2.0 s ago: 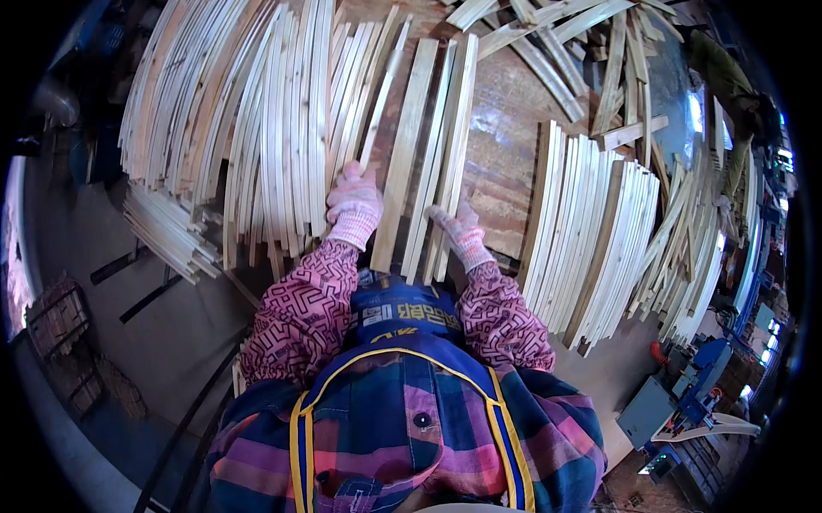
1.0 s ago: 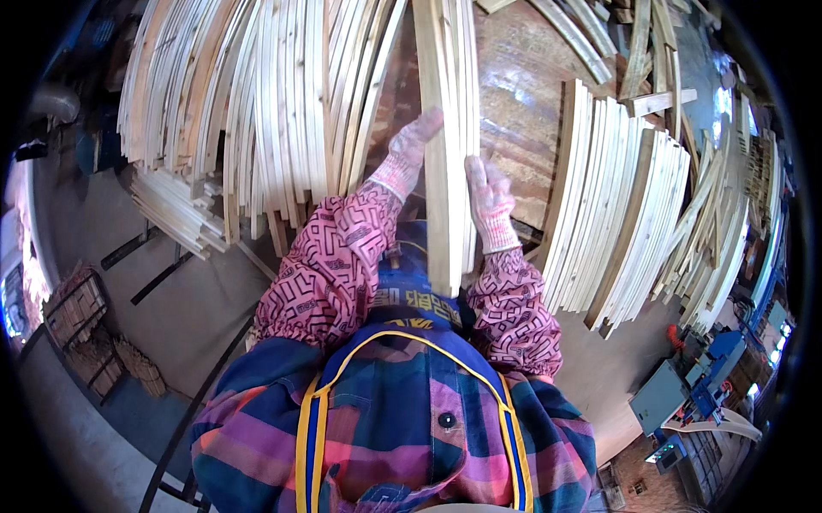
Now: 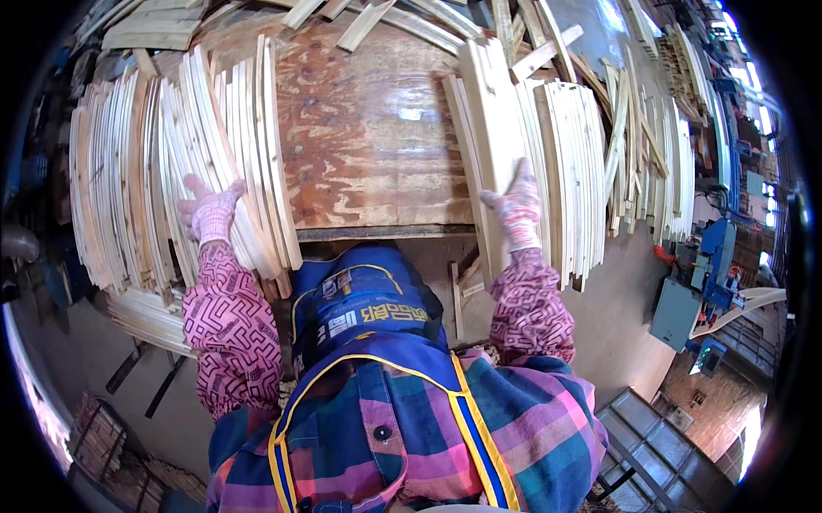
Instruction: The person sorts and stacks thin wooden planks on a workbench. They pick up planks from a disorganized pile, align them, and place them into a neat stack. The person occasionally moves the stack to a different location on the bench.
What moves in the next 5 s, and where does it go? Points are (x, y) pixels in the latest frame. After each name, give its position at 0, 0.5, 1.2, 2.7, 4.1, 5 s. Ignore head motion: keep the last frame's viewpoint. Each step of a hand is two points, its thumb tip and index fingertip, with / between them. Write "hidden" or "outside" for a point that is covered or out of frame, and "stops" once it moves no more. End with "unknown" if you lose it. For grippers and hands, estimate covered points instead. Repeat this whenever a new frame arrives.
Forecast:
bundle of pale wooden planks: (498, 154) (531, 184) stops
bundle of pale wooden planks: (218, 160) (208, 176) (250, 174) (336, 173) (340, 143) (331, 135)
flat pale wooden plank: hidden hidden hidden (401, 166) (462, 169) (462, 169)
flat pale wooden plank: hidden hidden hidden hidden (321, 148) (137, 167)
left hand: (241, 184)/(186, 181) (240, 183)/(181, 178) (245, 213)/(268, 187) (344, 201)/(299, 176) (321, 171)/(317, 160) (146, 204)/(124, 192)
right hand: (481, 197)/(525, 160) (511, 185)/(539, 162) (295, 165)/(306, 151) (429, 223)/(433, 212) (340, 195)/(338, 172) (338, 196)/(380, 138)

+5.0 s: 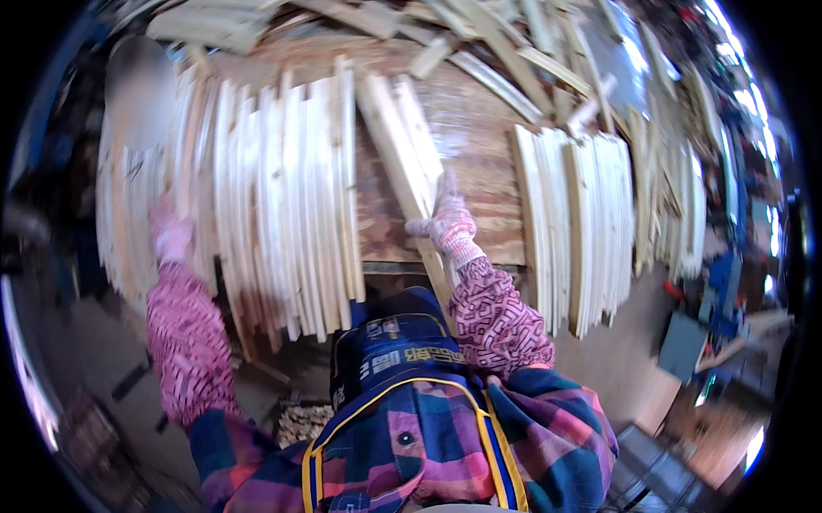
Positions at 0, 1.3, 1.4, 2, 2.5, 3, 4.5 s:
bundle of pale wooden planks: (411, 173) (457, 10) (452, 2) (490, 27) (490, 27) hidden hidden
thin pale wooden plank: hidden hidden hidden hidden (414, 11) (429, 27) (387, 152)
long pale wooden plank: hidden hidden hidden hidden (462, 36) outside (413, 129)
left hand: (189, 215)/(164, 197) (383, 8)/(381, 6) (398, 34)/(395, 27) (406, 133)/(401, 123) (444, 47)/(430, 46) (458, 72)/(449, 69) (441, 270)/(391, 229)
right hand: (412, 234)/(453, 181) (490, 58)/(503, 28) (458, 31)/(469, 4) (468, 63)/(465, 63) (592, 103)/(597, 92) (506, 50)/(514, 28) (408, 218)/(424, 184)

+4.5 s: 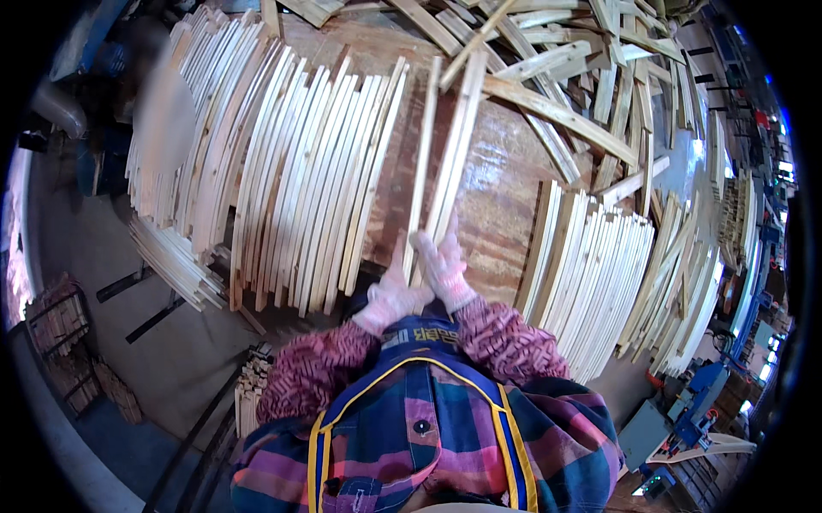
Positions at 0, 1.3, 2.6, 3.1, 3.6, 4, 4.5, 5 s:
thin pale wooden plank: (423, 164) (307, 158) hidden hidden hidden hidden hidden hidden
long pale wooden plank: (455, 151) (316, 173) hidden hidden hidden hidden hidden hidden
small bunch of wooden planks: hidden hidden (475, 130) (470, 166) (437, 185) (418, 144) (412, 138) (412, 138)
thin pale wooden plank: hidden hidden (597, 65) (507, 162) (448, 193) (431, 150) (426, 144) (426, 144)
pair of flat wooden planks: hidden hidden (536, 101) (536, 101) (536, 101) (520, 66) (525, 56) (508, 207)
left hand: (433, 292)/(401, 237) (298, 252)/(271, 227) (446, 239)/(447, 222) (448, 270)/(428, 220) (433, 251)/(401, 211) (417, 224)/(386, 182) (415, 221)/(385, 182) (422, 218)/(392, 172)
right hand: (418, 235)/(447, 207) (603, 205)/(610, 201) (595, 63)/(609, 61) (460, 220)/(461, 231) (439, 248)/(447, 238) (538, 116)/(542, 104) (561, 131)/(570, 96) (499, 248)/(485, 240)

